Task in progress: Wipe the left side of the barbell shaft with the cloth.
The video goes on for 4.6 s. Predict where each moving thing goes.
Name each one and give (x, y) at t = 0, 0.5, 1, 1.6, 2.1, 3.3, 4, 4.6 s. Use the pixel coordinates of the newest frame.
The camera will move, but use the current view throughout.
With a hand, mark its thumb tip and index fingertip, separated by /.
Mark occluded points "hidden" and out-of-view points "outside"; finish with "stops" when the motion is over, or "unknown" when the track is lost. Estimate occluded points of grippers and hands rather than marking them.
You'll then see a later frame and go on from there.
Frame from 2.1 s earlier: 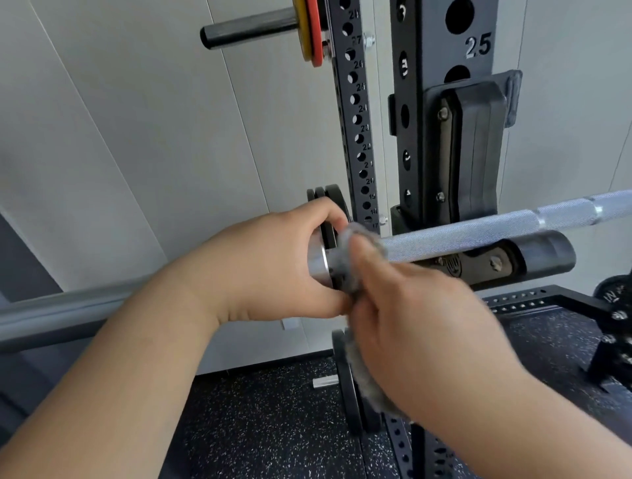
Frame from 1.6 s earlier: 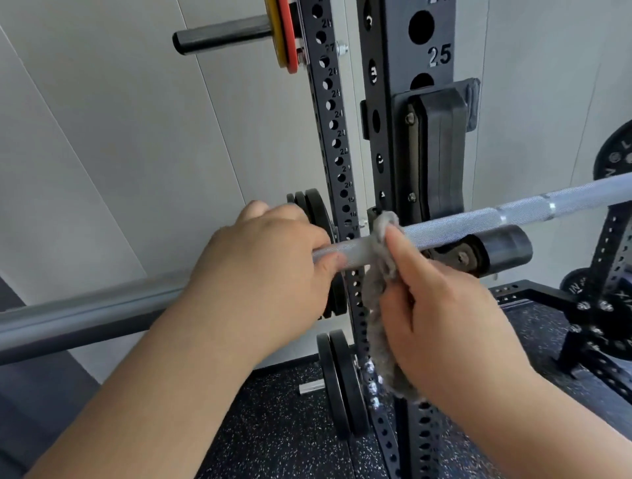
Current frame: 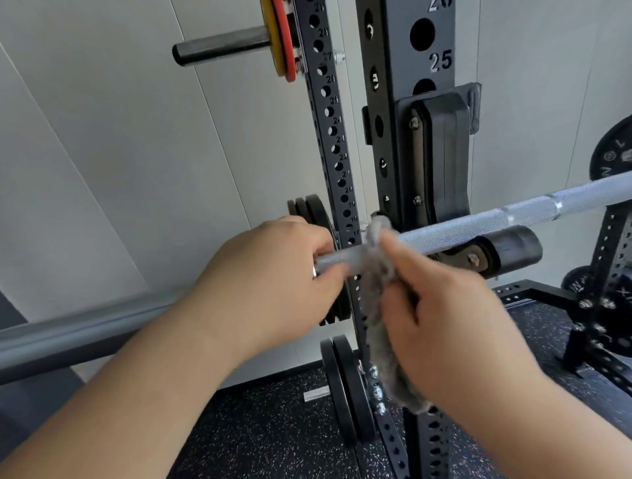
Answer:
gray cloth: (374, 306) (355, 314) (373, 313) (389, 303) (363, 310) (403, 302) (393, 305) (381, 309)
silver barbell: (348, 260) (335, 266) (346, 263) (370, 255) (341, 264) (372, 257) (373, 255) (348, 264)
left hand: (346, 256)/(324, 272) (339, 292)/(334, 222) (348, 272)/(358, 253) (370, 258)/(343, 272) (353, 270)/(339, 238) (346, 267)/(332, 266) (336, 280)/(343, 256) (338, 286)/(335, 220)
right hand: (387, 272)/(353, 221) (363, 268)/(324, 235) (379, 280)/(359, 235) (399, 282)/(406, 221) (376, 281)/(359, 234) (418, 256)/(415, 192) (403, 258)/(403, 199) (396, 243)/(375, 223)

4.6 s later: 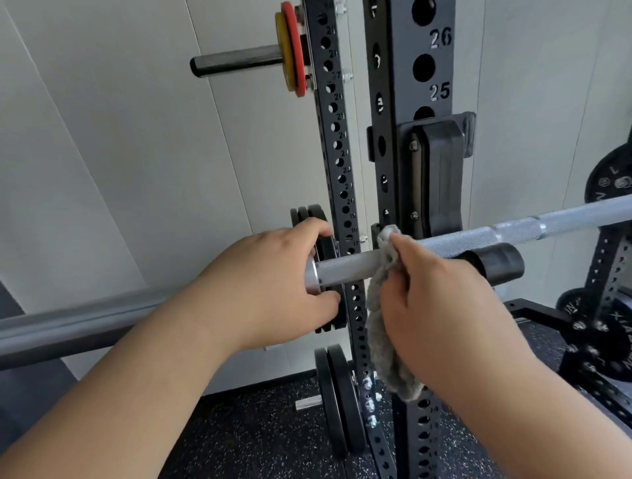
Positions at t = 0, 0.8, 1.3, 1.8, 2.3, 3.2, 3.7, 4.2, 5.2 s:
gray cloth: (376, 311) (494, 246) (505, 220) (523, 219) (504, 217) (549, 221) (614, 223) (600, 214) outside
silver barbell: (348, 269) (409, 254) (437, 246) (443, 246) (460, 240) (550, 220) (545, 226) (533, 226) (552, 220)
left hand: (338, 289)/(337, 228) (372, 256)/(334, 265) (391, 249)/(355, 255) (400, 258)/(374, 270) (452, 240)/(418, 262) (591, 248)/(525, 235) (517, 280)/(486, 234) (515, 239)/(518, 227) (509, 230)/(519, 226)
right hand: (392, 251)/(374, 233) (502, 192)/(448, 180) (520, 212)/(482, 222) (539, 211)/(510, 225) (527, 230)/(490, 238) (579, 250)/(548, 217) (627, 239)/(613, 194) (618, 256)/(590, 207) outside/(622, 190)

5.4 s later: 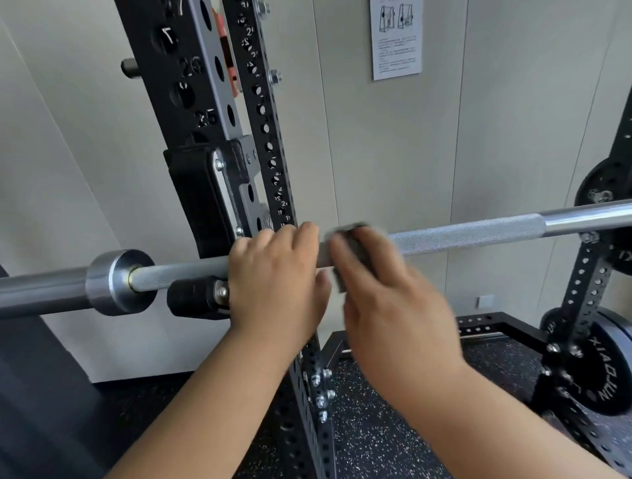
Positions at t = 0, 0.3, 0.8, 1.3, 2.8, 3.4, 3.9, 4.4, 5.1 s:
gray cloth: (351, 247) (350, 264) (328, 265) (336, 276) (320, 270) (370, 270) (362, 268) (342, 252) (381, 265)
silver barbell: (325, 254) (322, 256) (376, 246) (383, 243) (293, 254) (326, 253) (329, 255) (312, 253) (336, 248)
left hand: (314, 263)/(306, 248) (303, 300)/(286, 241) (328, 296)/(292, 245) (344, 306)/(300, 250) (314, 249)/(296, 262) (313, 264)/(282, 271) (332, 287)/(299, 272) (345, 284)/(301, 276) (368, 247)/(308, 260)
right hand: (355, 292)/(339, 237) (361, 286)/(349, 238) (349, 308)/(320, 254) (352, 280)/(328, 241) (340, 306)/(319, 255) (384, 282)/(362, 236) (379, 289)/(359, 239) (358, 295)/(329, 244) (396, 286)/(377, 238)

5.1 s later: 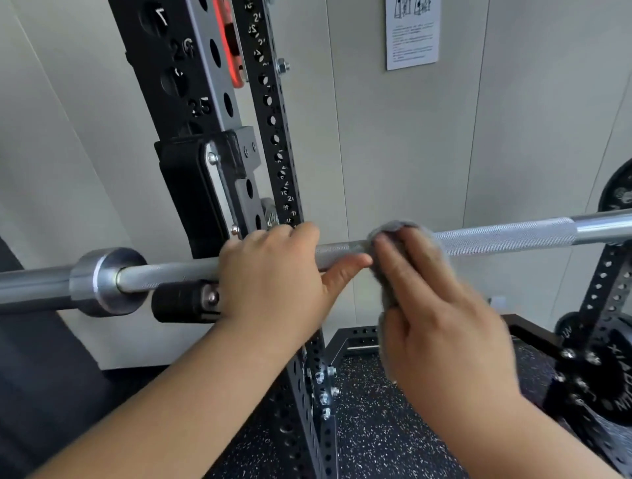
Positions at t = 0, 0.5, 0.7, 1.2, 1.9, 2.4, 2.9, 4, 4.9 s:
gray cloth: (385, 272) (390, 280) (424, 280) (384, 258) (415, 266) (421, 254) (394, 260) (414, 267) (424, 262)
silver barbell: (336, 252) (329, 255) (359, 256) (332, 251) (373, 253) (381, 251) (355, 253) (368, 251) (377, 251)
left hand: (370, 253)/(305, 264) (357, 233)/(303, 264) (352, 268)/(307, 255) (368, 233)/(299, 269) (350, 240)/(302, 267) (351, 230)/(294, 274) (339, 254)/(299, 247) (334, 233)/(297, 273) (346, 224)/(296, 272)
right hand: (401, 296)/(382, 242) (402, 282)/(376, 237) (432, 278)/(411, 229) (398, 282)/(375, 231) (418, 278)/(402, 231) (432, 280)/(418, 227) (407, 299)/(387, 233) (427, 262)/(406, 226) (423, 295)/(422, 227)

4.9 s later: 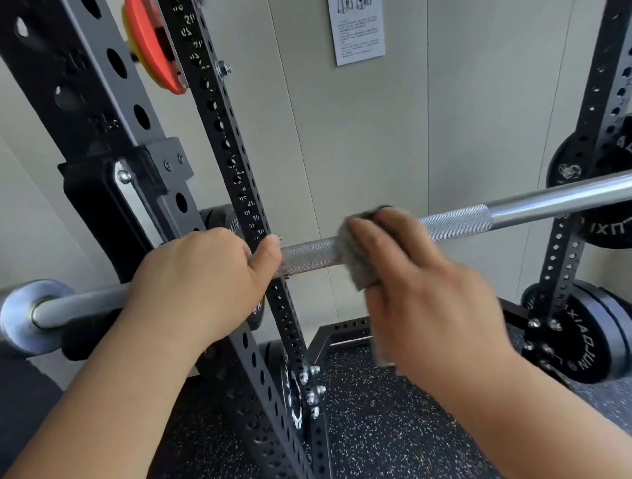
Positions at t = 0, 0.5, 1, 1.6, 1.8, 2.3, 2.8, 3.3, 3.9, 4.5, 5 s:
gray cloth: (359, 262) (352, 250) (332, 271) (359, 254) (398, 263) (380, 244) (375, 261) (426, 240) (415, 259) (432, 238) (435, 286)
silver barbell: (311, 256) (304, 259) (296, 257) (312, 255) (337, 251) (337, 249) (338, 248) (357, 247) (383, 239) (389, 236) (413, 232)
left hand: (275, 232)/(229, 287) (277, 244)/(271, 267) (271, 223)/(250, 272) (270, 241)/(263, 259) (297, 258)/(289, 252) (309, 225)/(286, 266) (315, 225)/(280, 278) (342, 265)/(310, 246) (364, 220)/(331, 266) (402, 238)/(366, 248) (391, 224)/(367, 249)
right hand: (363, 294)/(354, 227) (351, 303)/(334, 234) (347, 317)/(315, 244) (377, 309)/(339, 238) (411, 289)/(387, 218) (386, 301)/(356, 232) (376, 309)/(368, 228) (435, 285)/(419, 211) (411, 292)/(408, 211) (434, 255)/(410, 208) (453, 246)/(440, 203)

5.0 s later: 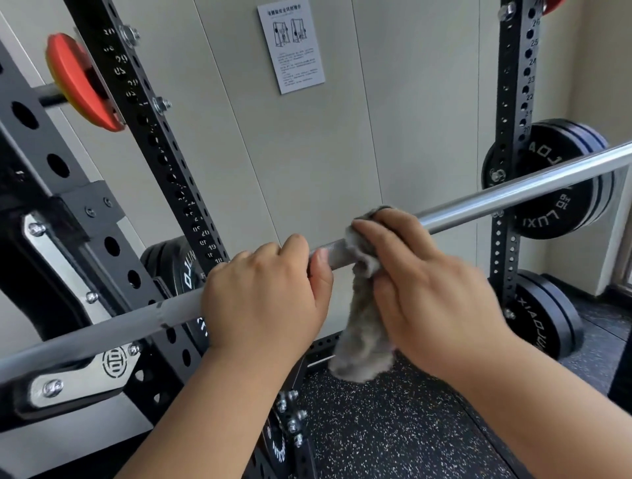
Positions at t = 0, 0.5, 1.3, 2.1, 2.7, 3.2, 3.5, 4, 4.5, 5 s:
gray cloth: (362, 301) (396, 267) (371, 258) (352, 264) (378, 274) (386, 246) (381, 269) (406, 242) (426, 231) (513, 201)
silver barbell: (336, 254) (330, 259) (336, 255) (311, 261) (339, 253) (346, 253) (335, 256) (353, 250) (371, 244) (467, 212)
left hand: (315, 249)/(296, 274) (288, 242)/(242, 286) (314, 251)/(265, 295) (315, 263)/(271, 275) (320, 236)/(263, 283) (316, 237)/(271, 289) (302, 258)/(283, 276) (303, 228)/(277, 273) (318, 224)/(294, 273) (379, 214)/(360, 262)
right hand: (372, 263)/(360, 224) (404, 235)/(386, 214) (369, 254)/(359, 223) (356, 255)/(347, 228) (378, 245)/(368, 221) (389, 245)/(382, 216) (378, 261)/(369, 225) (411, 241)/(400, 211) (431, 242)/(424, 200) (518, 205)/(503, 177)

